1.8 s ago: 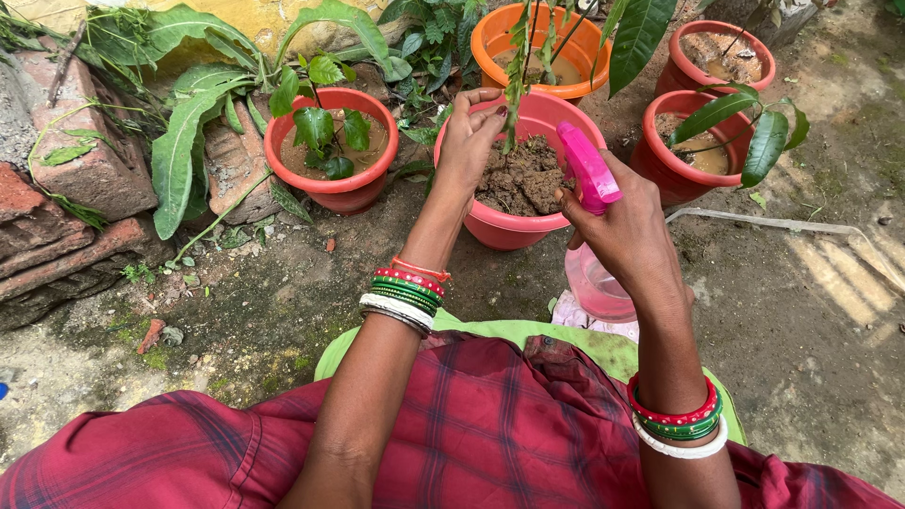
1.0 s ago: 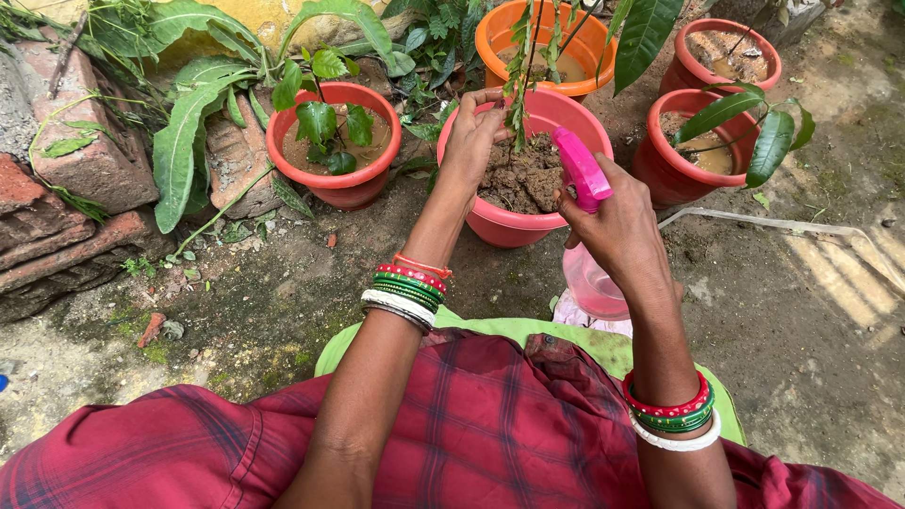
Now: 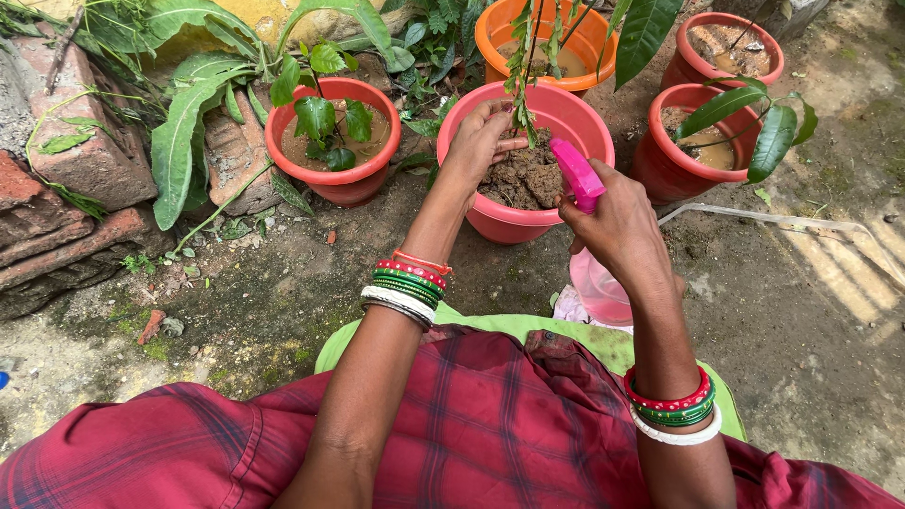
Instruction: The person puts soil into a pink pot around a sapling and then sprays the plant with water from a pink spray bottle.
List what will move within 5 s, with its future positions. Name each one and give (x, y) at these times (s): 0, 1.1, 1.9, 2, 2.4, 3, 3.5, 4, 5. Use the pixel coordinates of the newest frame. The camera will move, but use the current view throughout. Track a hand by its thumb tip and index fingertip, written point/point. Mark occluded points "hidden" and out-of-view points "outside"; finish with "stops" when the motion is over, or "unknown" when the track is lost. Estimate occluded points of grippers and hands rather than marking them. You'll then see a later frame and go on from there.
right hand: (565, 205)/(575, 185) (567, 191)/(580, 168) (561, 192)/(574, 169) (561, 196)/(572, 174) (565, 201)/(573, 183) (564, 190)/(579, 168) (567, 196)/(578, 176) (564, 207)/(575, 192) (562, 192)/(578, 166)

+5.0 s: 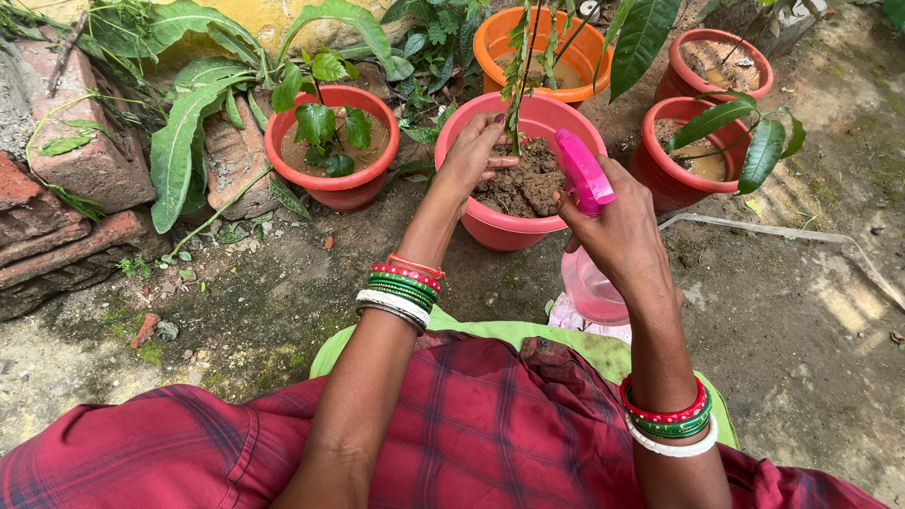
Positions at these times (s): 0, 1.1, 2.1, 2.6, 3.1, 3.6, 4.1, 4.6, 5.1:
pink spray bottle: (591, 208) (590, 210) (582, 214) (579, 214) (582, 212) (582, 211) (590, 175) (573, 176) (573, 189)
left hand: (497, 120)/(505, 121) (497, 124)/(507, 123) (506, 150)/(492, 118) (506, 153)/(495, 121) (508, 153)/(496, 123) (509, 152)/(499, 129) (506, 163)/(503, 148) (469, 106)/(471, 91) (494, 63)/(502, 36)
right hand: (559, 200)/(574, 175) (555, 197)/(570, 172) (552, 208)/(563, 190) (553, 207)/(565, 185) (548, 202)/(565, 178) (550, 200)/(570, 177) (556, 148)/(581, 117) (553, 188)/(565, 105) (542, 187)/(560, 125)

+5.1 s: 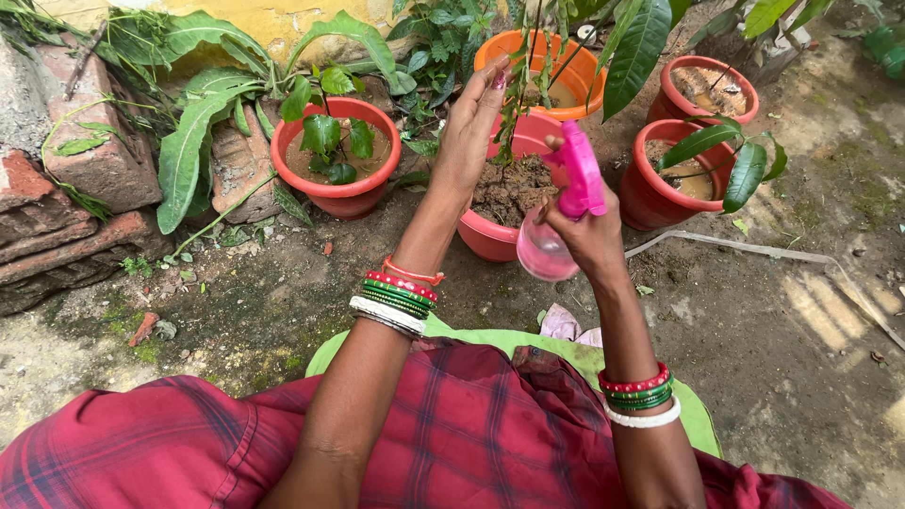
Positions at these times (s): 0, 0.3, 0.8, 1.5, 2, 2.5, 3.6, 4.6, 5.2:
pink spray bottle: (570, 206) (576, 206) (586, 209) (578, 203) (583, 207) (595, 202) (580, 211) stops
left hand: (498, 83)/(506, 58) (495, 84)/(502, 58) (497, 86)/(508, 62) (506, 91)/(517, 73) (505, 90)/(511, 68) (510, 86)/(492, 56) (498, 87)/(504, 64) (493, 83)/(505, 50) (493, 86)/(500, 56)
right hand: (540, 204)/(560, 145) (550, 204)/(560, 145) (561, 210)/(566, 151) (559, 207)/(567, 149) (558, 211)/(565, 151) (570, 199)/(578, 148) (562, 210)/(570, 169) (560, 201)/(564, 151) (558, 203)/(563, 154)

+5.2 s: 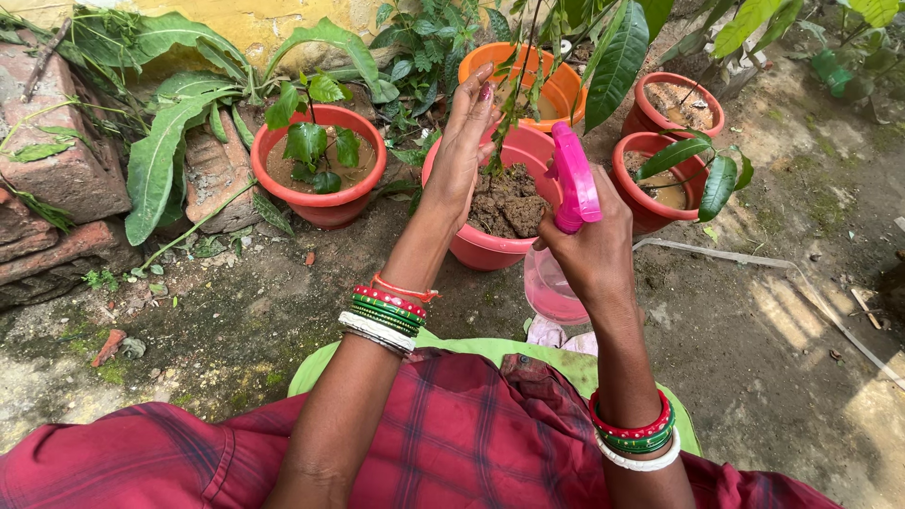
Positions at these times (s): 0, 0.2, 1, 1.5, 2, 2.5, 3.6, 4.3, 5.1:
pink spray bottle: (568, 219) (571, 219) (573, 220) (569, 221) (568, 223) (571, 221) (570, 219) (610, 186) (606, 193)
left hand: (483, 100)/(487, 71) (475, 99)/(477, 75) (491, 111)/(517, 102) (496, 115)/(519, 106) (493, 114)/(515, 107) (483, 115)/(507, 110) (476, 103)/(476, 79) (489, 34)/(506, 30) (512, 80)/(522, 58)
right hand: (549, 216)/(553, 169) (550, 217)/(555, 168) (547, 216)/(554, 167) (546, 218)/(553, 172) (550, 222)/(554, 177) (552, 220)/(557, 170) (549, 218)/(554, 169) (577, 192)/(576, 139) (580, 190)/(588, 140)

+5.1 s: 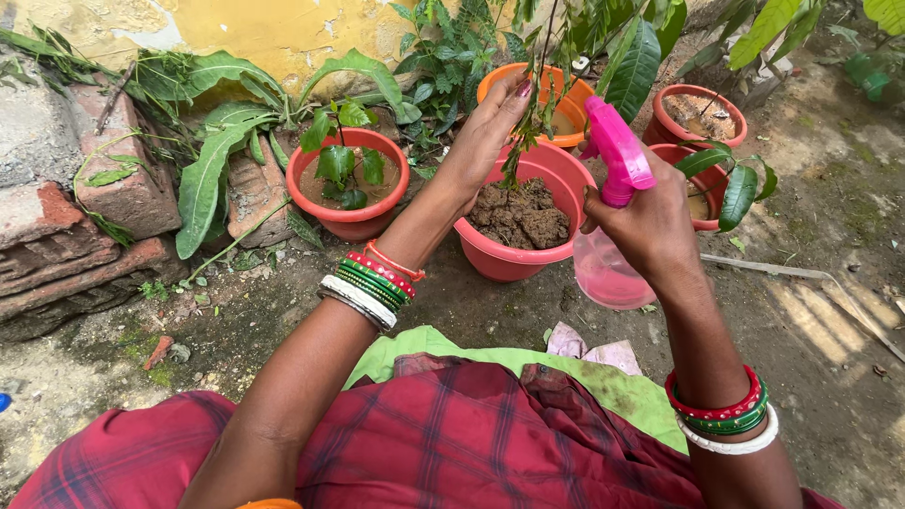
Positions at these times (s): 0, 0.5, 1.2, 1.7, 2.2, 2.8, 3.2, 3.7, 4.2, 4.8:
left hand: (521, 93)/(532, 72) (514, 91)/(522, 71) (510, 65)/(516, 35) (509, 67)/(532, 55) (513, 71)/(541, 65) (519, 88)/(540, 86) (516, 98)/(537, 85) (516, 99)/(537, 90) (511, 99)/(536, 92) (501, 45)/(504, 18)

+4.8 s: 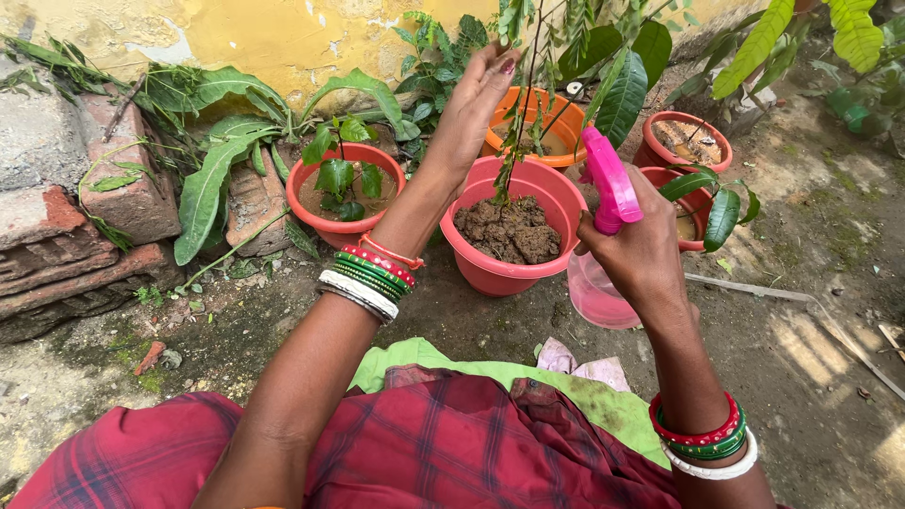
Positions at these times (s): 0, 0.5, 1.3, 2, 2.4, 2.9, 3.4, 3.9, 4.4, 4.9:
left hand: (505, 72)/(508, 47) (513, 94)/(530, 79) (518, 104)/(536, 87) (498, 90)/(505, 68) (501, 93)/(509, 70) (506, 118)/(504, 90) (510, 128)/(507, 107) (505, 153)/(485, 90) (471, 104)/(489, 94) (494, 141)/(444, 87)

